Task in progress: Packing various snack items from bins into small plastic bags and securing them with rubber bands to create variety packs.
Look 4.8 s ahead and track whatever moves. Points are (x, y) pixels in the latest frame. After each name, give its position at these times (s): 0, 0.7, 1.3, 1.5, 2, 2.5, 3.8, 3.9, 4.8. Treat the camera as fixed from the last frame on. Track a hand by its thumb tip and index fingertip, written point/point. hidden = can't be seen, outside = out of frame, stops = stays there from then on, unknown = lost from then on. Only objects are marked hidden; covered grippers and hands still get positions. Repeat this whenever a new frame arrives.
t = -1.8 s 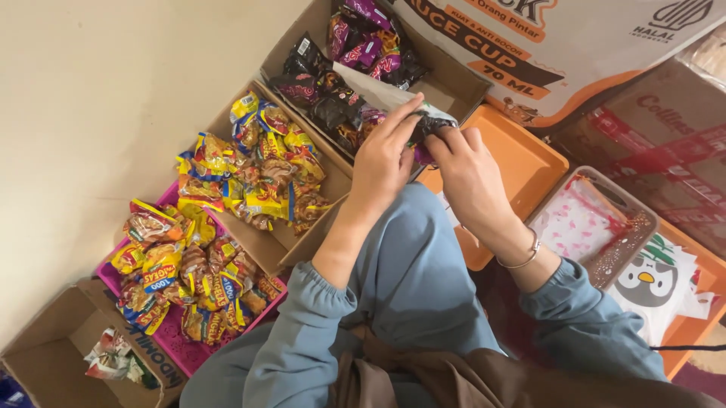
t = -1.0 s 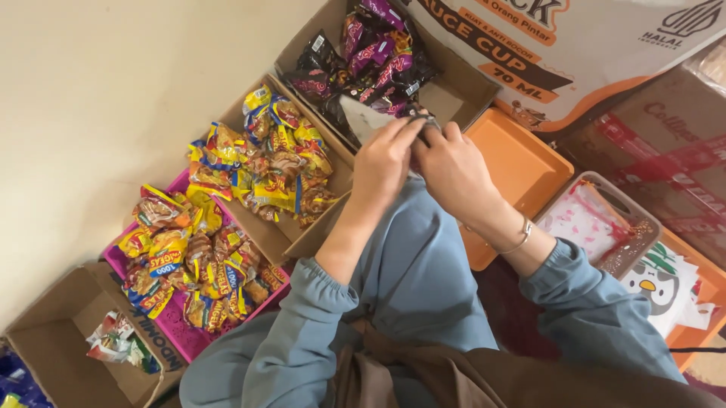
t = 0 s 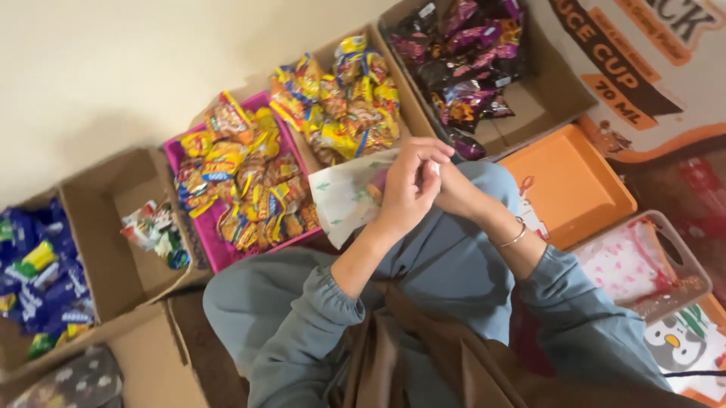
translucent drawstring bag with green print: (357, 193) (273, 181) (219, 238) (226, 239) (229, 223) (197, 230) (95, 267) (96, 266) (109, 266)
black and purple snack packet: (377, 185) (284, 192) (238, 231) (227, 241) (234, 229) hidden hidden hidden hidden
yellow snack packet: hidden hidden hidden (285, 198) (213, 183) (201, 235) (108, 261) (109, 259) (122, 260)
small blue and green snack packet: (176, 256) (176, 256) (176, 256) (176, 256) (176, 256) (176, 256) hidden hidden (101, 224)
left hand: (434, 159)/(447, 160) (264, 207)/(270, 197) (207, 231)/(202, 236) (206, 229)/(209, 230) (213, 230)/(212, 213) (205, 239)/(206, 217) (104, 279)/(70, 262) (106, 278)/(74, 260) (116, 279)/(84, 261)
right hand: (422, 188)/(416, 170) (306, 179)/(312, 187) (275, 196)/(280, 192) (280, 226)/(291, 210) (234, 188)/(238, 189) (215, 247)/(210, 236) (133, 198)/(126, 206) (170, 221)/(158, 222) (104, 231)/(93, 200)

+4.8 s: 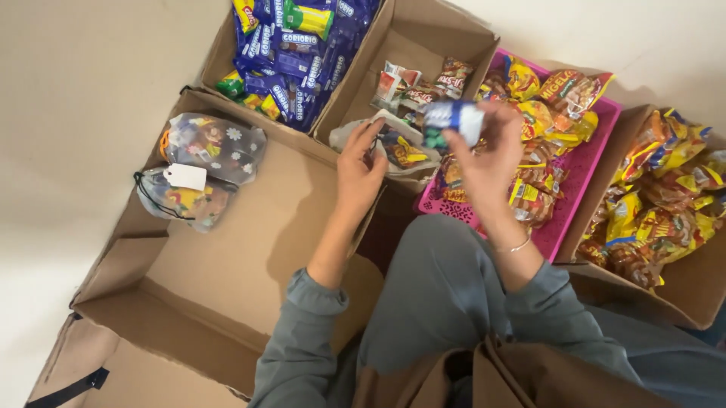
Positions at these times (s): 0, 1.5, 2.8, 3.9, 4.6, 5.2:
translucent drawstring bag with green print: (391, 145) (374, 99) (405, 141) (567, 308) outside outside
yellow snack packet: (405, 152) (385, 90) hidden (574, 311) hidden hidden
small blue and green snack packet: (451, 122) (375, 102) hidden hidden hidden hidden
blue Goriorio cookie packet: hidden hidden (412, 148) (575, 330) outside outside
left hand: (379, 158)/(384, 122) (315, 98)/(321, 85) (378, 170)/(388, 159) (559, 318)/(584, 304) outside outside
right hand: (441, 127)/(482, 103) (392, 77)/(397, 65) (433, 122)/(426, 114) (565, 346)/(589, 323) outside outside

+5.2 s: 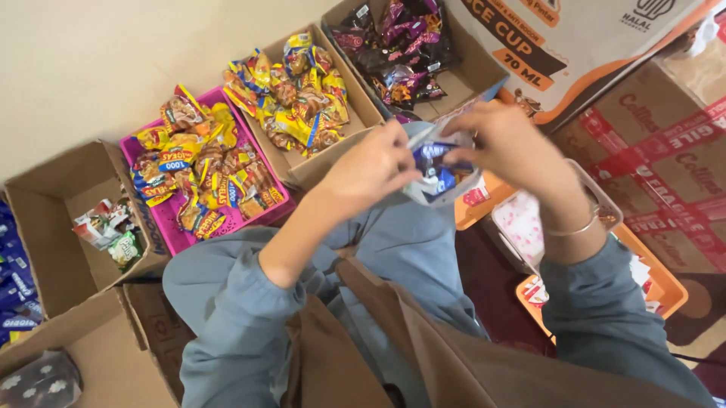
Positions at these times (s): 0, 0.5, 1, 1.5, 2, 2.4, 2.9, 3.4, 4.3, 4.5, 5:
translucent drawstring bag with green print: (437, 168) (443, 146) (447, 149) (444, 143) (431, 139) (427, 141) (438, 142) (411, 144) (340, 183) stops
blue Goriorio cookie packet: (437, 159) (450, 139) (450, 141) (449, 132) hidden hidden hidden hidden hidden hidden hidden
left hand: (420, 181)/(402, 175) (404, 108)/(402, 116) (430, 105)/(428, 98) (402, 97)/(409, 99) (307, 78)/(322, 85) (416, 133)/(408, 90) (437, 145)/(424, 120) (403, 131)/(397, 119) (333, 174)/(328, 165) stops
right hand: (448, 164)/(451, 139) (507, 136)/(497, 129) (499, 143)/(503, 106) (511, 116)/(510, 112) (595, 88)/(589, 97) (570, 75)/(561, 83) (466, 180)/(470, 171) (473, 165)/(476, 166) (414, 164)/(410, 149) (410, 167)/(408, 155) (419, 137)/(417, 129)

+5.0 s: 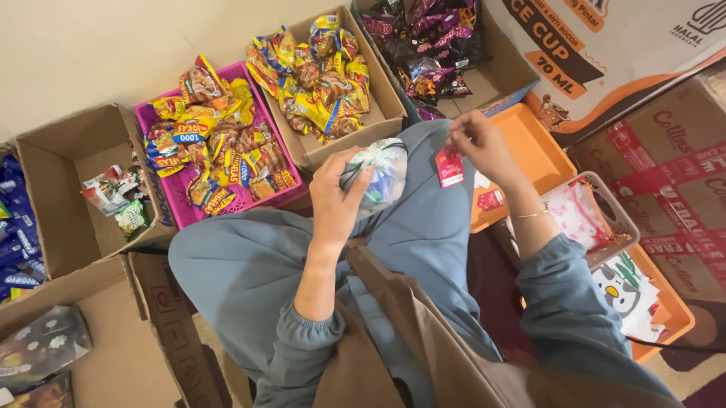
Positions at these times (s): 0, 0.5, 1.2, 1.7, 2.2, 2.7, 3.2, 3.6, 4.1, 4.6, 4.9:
translucent drawstring bag with green print: (378, 175) (393, 175) (433, 163) (450, 169) (466, 160) (477, 146) (463, 149) (474, 162) (469, 159) (470, 167) (465, 166)
red and white gift tag: (449, 168) (471, 163) (487, 149) (505, 151) (580, 154) (526, 161) (474, 167) (434, 172) (452, 175) (472, 182) (486, 169)
left hand: (371, 167)/(367, 156) (388, 170)/(383, 159) (434, 165)/(429, 149) (453, 174)/(450, 157) (471, 162)/(464, 149) (466, 133)/(465, 124) (449, 108)/(452, 114) (486, 111)/(489, 123) (485, 112)/(482, 109) (478, 118)/(481, 123) (479, 102)/(482, 104)
right hand: (452, 136)/(451, 128) (485, 131)/(481, 125) (510, 139)/(516, 135) (503, 169)/(509, 140) (516, 151)/(512, 144) (535, 134)/(534, 131) (548, 105)/(544, 100) (524, 83)/(515, 82) (481, 128)/(491, 119) (482, 117)/(490, 108) (479, 123)/(486, 113)

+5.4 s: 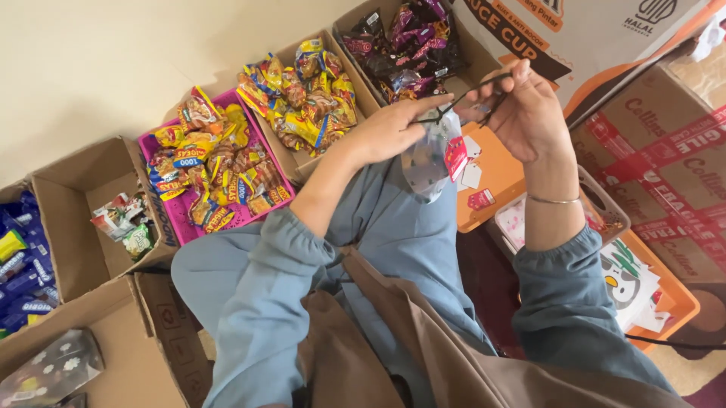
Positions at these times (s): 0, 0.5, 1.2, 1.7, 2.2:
translucent drawstring bag with green print: (431, 159) (366, 150) outside outside outside
red and white gift tag: (455, 158) (361, 122) outside hidden hidden
left hand: (414, 131)/(448, 98) (374, 147)/(359, 128) outside outside outside
right hand: (522, 64)/(514, 87) (479, 80)/(454, 95) (380, 145)/(388, 140) unknown

